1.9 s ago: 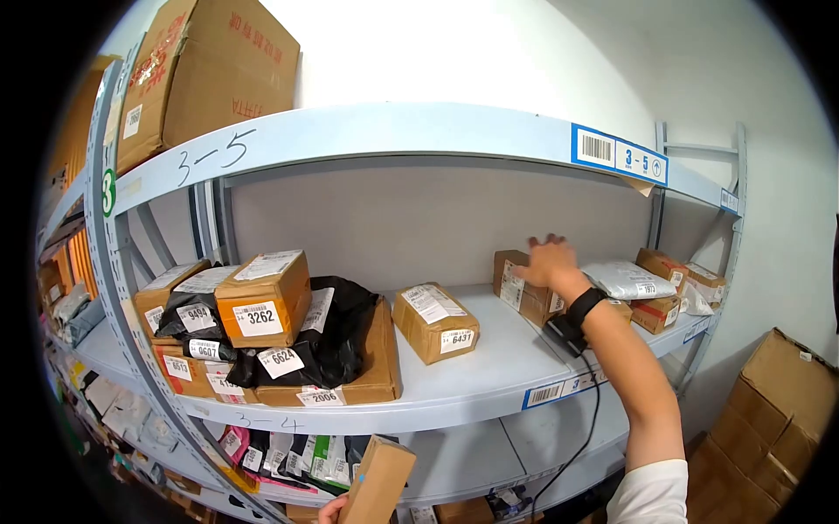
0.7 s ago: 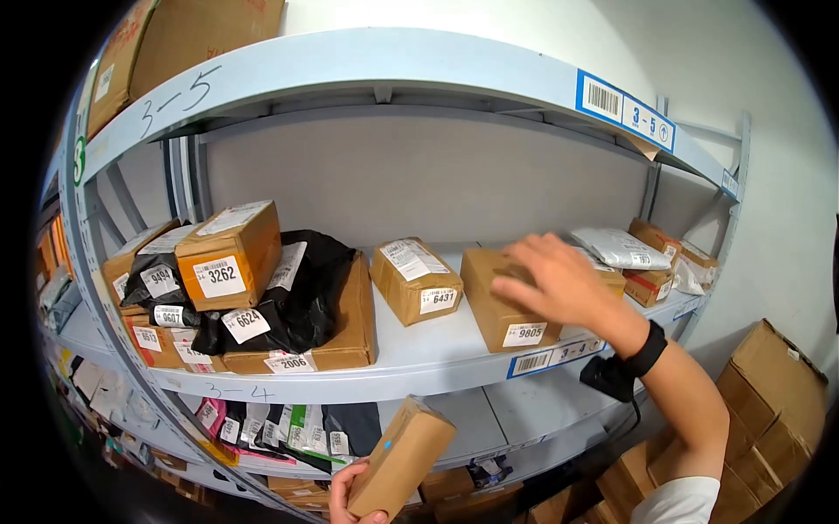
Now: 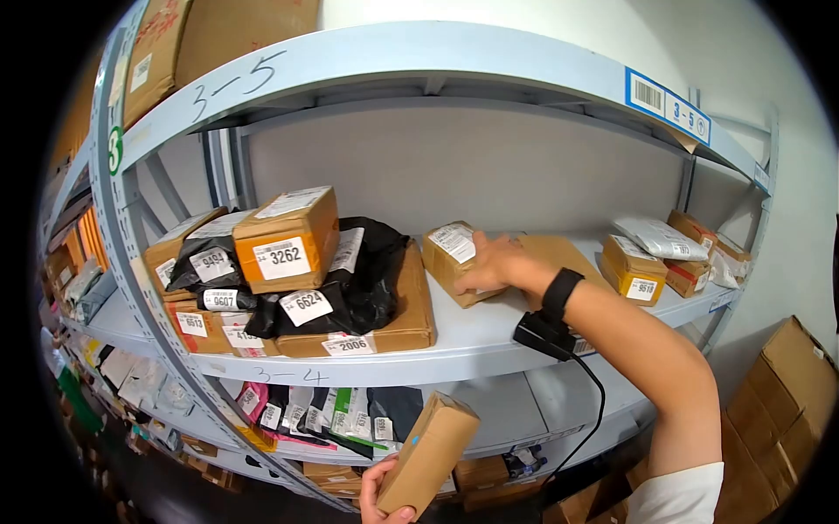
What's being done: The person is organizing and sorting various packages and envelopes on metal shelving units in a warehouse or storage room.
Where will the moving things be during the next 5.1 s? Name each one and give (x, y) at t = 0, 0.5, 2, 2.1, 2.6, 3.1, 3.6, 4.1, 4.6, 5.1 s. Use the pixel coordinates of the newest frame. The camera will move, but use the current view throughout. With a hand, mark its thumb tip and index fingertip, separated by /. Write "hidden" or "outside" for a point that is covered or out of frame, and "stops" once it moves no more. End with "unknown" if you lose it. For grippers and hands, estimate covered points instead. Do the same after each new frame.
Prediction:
brown cardboard box labeled 9805: (561, 266) (561, 266) (476, 313) (475, 314) (484, 295) stops
taped cardboard box labeled 6431: (461, 263) (586, 252) (480, 256) (479, 256) (481, 254) (481, 253) (388, 271) (397, 285) (413, 283) (406, 284)
long cardboard box labeled 9766: (427, 456) (465, 446) (444, 456) (442, 457) (372, 400) (352, 277) (291, 293) (283, 296) (334, 276) (331, 284)
left hand: (409, 506)/(390, 461) (444, 496)/(428, 448) (425, 505)/(404, 458) (423, 506)/(401, 458) (385, 479)/(311, 416) (366, 361)/(313, 301) (314, 385)/(241, 320) (303, 388)/(232, 324) (354, 378)/(273, 305) (355, 376)/(280, 308)
right hand: (464, 288)/(483, 234) (588, 280)/(613, 234) (503, 231)/(498, 253) (502, 229)/(500, 244) (499, 228)/(503, 231) (465, 299)/(473, 235) (358, 271)/(386, 234) (365, 292)/(381, 262) (419, 307)/(432, 244) (626, 274)/(653, 245)

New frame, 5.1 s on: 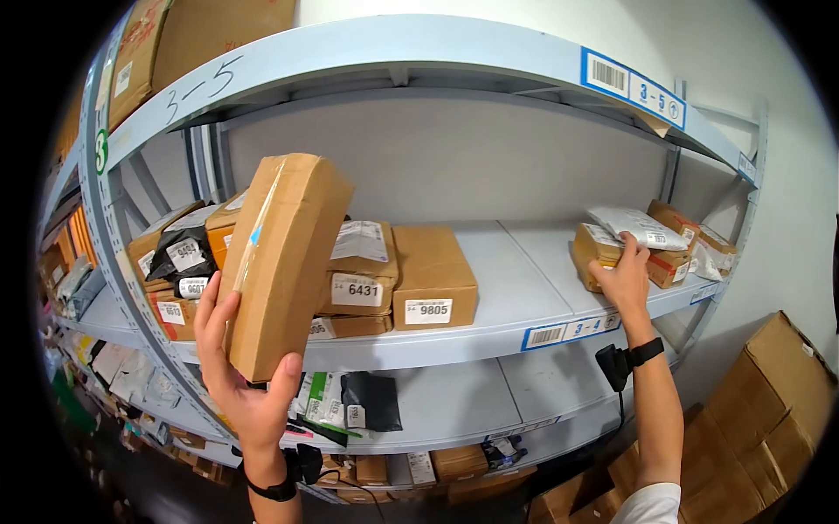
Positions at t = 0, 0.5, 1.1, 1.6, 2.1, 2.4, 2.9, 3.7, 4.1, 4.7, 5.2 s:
brown cardboard box labeled 9805: (433, 276) (433, 276) (433, 276) (433, 276) (433, 276) (433, 276) (433, 276) (433, 276) (438, 272) (435, 275) (432, 249)
taped cardboard box labeled 6431: (359, 267) (359, 267) (359, 267) (359, 267) (359, 267) (383, 259) (262, 263) (209, 288) (221, 273) (191, 254) (137, 218)
long cardboard box labeled 9766: (282, 266) (191, 289) (184, 295) (410, 305) (536, 284) stops
yellow-taped box labeled 9518: (598, 257) (481, 209) (328, 226) (500, 172) (543, 189) (476, 211) (435, 176) (341, 267) (348, 281) stops
left hand: (297, 351)/(233, 288) (206, 376)/(148, 322) (203, 379)/(145, 328) (405, 403)/(367, 324) (413, 261)/(376, 213) (413, 279)/(380, 241) (195, 321)/(170, 245) (144, 348)/(121, 281) (148, 338)/(127, 271) (98, 355)/(94, 274) (101, 274)/(85, 229)
right hand: (598, 259)/(628, 230) (487, 204)/(509, 167) (299, 204)/(350, 179) (515, 142)/(525, 140) (565, 172)/(570, 154) (500, 189)/(504, 169) (444, 154)/(459, 136) (333, 281)/(344, 234) (425, 251)/(455, 233) (424, 257)/(443, 235) (275, 249)/(299, 232)

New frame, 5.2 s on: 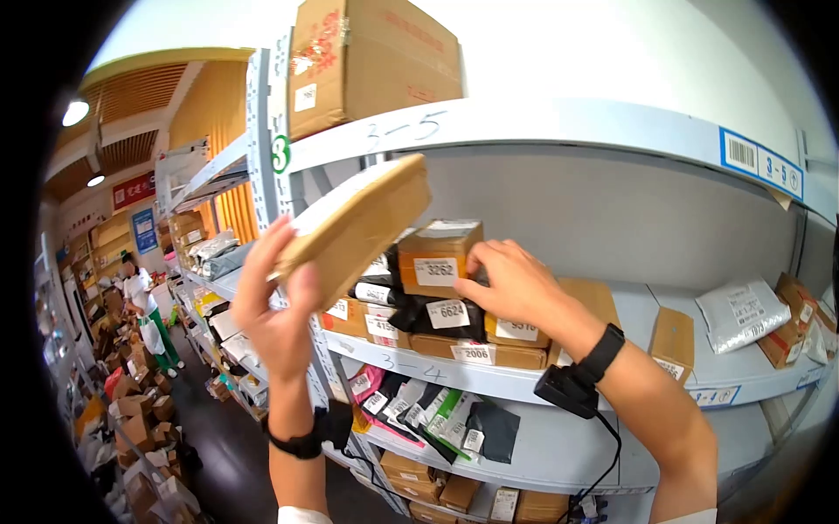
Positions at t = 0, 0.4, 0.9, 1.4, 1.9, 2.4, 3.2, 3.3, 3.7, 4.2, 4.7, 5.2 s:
taped cardboard box labeled 6431: (354, 229) (387, 219) (337, 206) (337, 205) (343, 205) (354, 210) (345, 210) stops
long cardboard box labeled 9766: (673, 346) (673, 346) (673, 346) (673, 346) (673, 346) (673, 346) (664, 337) (662, 336) (650, 305) (516, 267) (507, 262) (505, 260)
left hand: (304, 262)/(291, 221) (398, 242)/(371, 199) (334, 203)/(317, 183) (334, 202)/(314, 184) (336, 205)/(322, 184) (346, 218)/(322, 194) (613, 384)/(623, 361) (623, 397)/(632, 373) (535, 344)/(539, 315) (424, 263)/(429, 228) (422, 263)/(422, 231) (541, 337)/(567, 294)
right hand: (461, 281)/(482, 270) (462, 282)/(463, 232) (460, 284)/(460, 233) (459, 287)/(459, 232) (457, 291)/(459, 234) (474, 295)/(473, 229) (641, 354)/(668, 334) (644, 351)/(667, 327) (662, 305)/(672, 288) (506, 250)/(535, 247) (497, 275)/(507, 242) (721, 325)/(711, 308)

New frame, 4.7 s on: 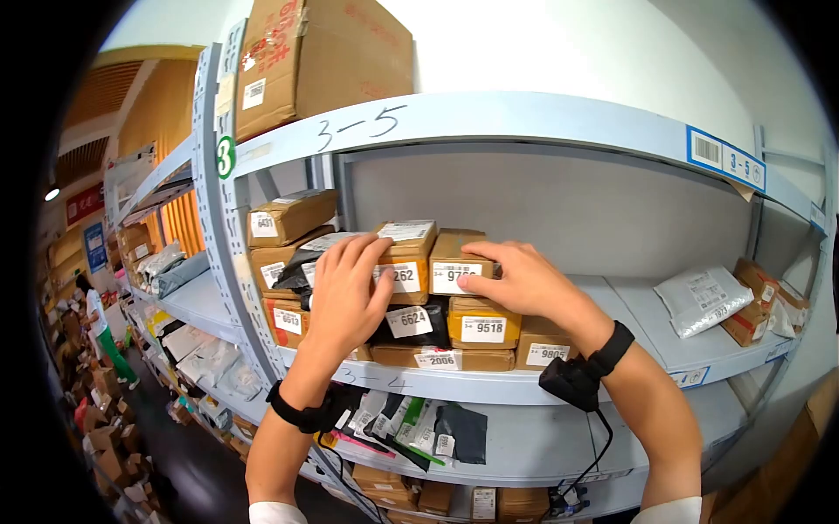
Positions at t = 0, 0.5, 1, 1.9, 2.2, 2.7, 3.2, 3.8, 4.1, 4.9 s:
white plastic mailer labeled 1973: (703, 300) (703, 300) (652, 302) (637, 327) stops
red-striped cardboard box labeled 9357: (746, 324) (746, 324) (746, 324) (730, 301) (720, 301) (676, 276) (562, 289) (550, 284) (549, 280) (539, 284)
small cardboard box labeled 9559: hidden hidden hidden hidden hidden hidden (739, 298) (739, 298) (739, 298) (707, 307)
left hand: (371, 271)/(370, 236) (510, 341)/(535, 295) (473, 362)/(487, 323) (553, 379)/(568, 347) (543, 377)/(554, 347) (544, 365)/(557, 325) (545, 349)/(529, 287) (525, 317)/(516, 269) (520, 316)/(517, 268) unknown
right hand: (452, 278)/(459, 242) (680, 308)/(669, 294) (670, 319)/(663, 308) (736, 310)/(753, 288) (729, 314)/(746, 294) (686, 285)/(706, 260) (576, 283)/(585, 264) (558, 331)/(568, 262) (556, 334)/(575, 265) unknown

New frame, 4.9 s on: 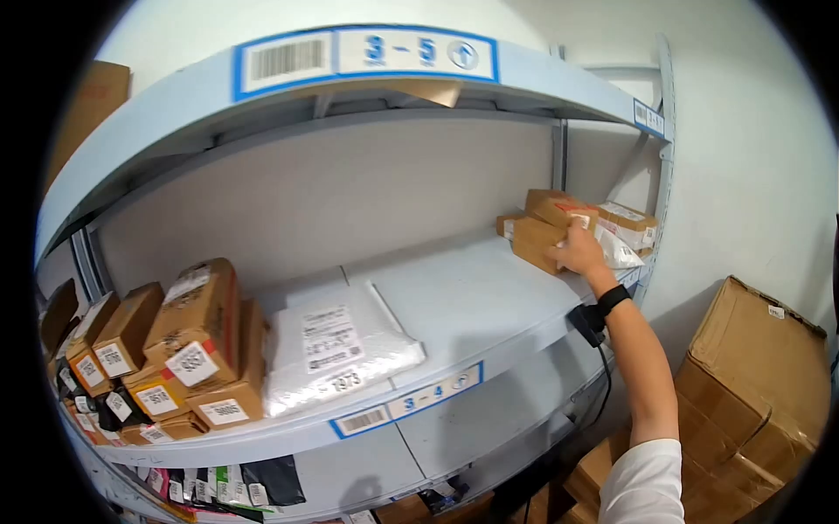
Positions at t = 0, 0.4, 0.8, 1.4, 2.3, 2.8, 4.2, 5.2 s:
small cardboard box labeled 9559: (447, 284) (454, 281) (427, 282) (477, 285) hidden (60, 333) hidden hidden
red-printed cardboard box labeled 2485: (561, 211) (561, 211) (536, 205) (493, 208) (108, 262) (78, 274) (66, 305) (69, 298)
small white plastic mailer: hidden (573, 247) (573, 247) (573, 247) (573, 247) (573, 247) (573, 247) (588, 234)

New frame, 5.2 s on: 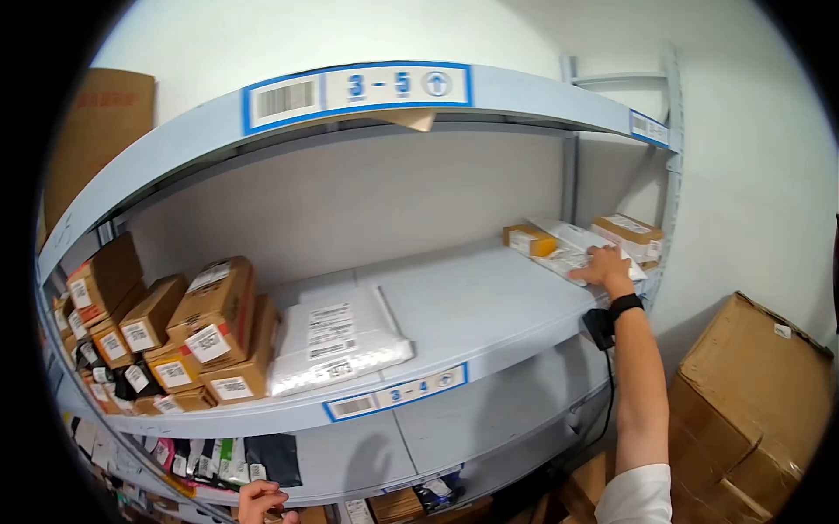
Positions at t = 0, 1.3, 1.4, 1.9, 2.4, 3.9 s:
small yellow-taped box labeled 8717: (530, 240) (477, 243) (482, 258) (371, 419) (184, 382) (65, 309)
small white plastic mailer: (581, 249) hidden hidden (548, 255) stops
left hand: (290, 514)/(279, 497) (389, 486)/(377, 456) (398, 473)/(367, 429) (342, 448)/(285, 414) (211, 420)/(115, 406) unknown
right hand: (558, 278)/(580, 255) (506, 191)/(465, 223) (502, 197)/(461, 233) (327, 313)/(347, 369) (191, 395)/(183, 290) (125, 360)/(103, 308)

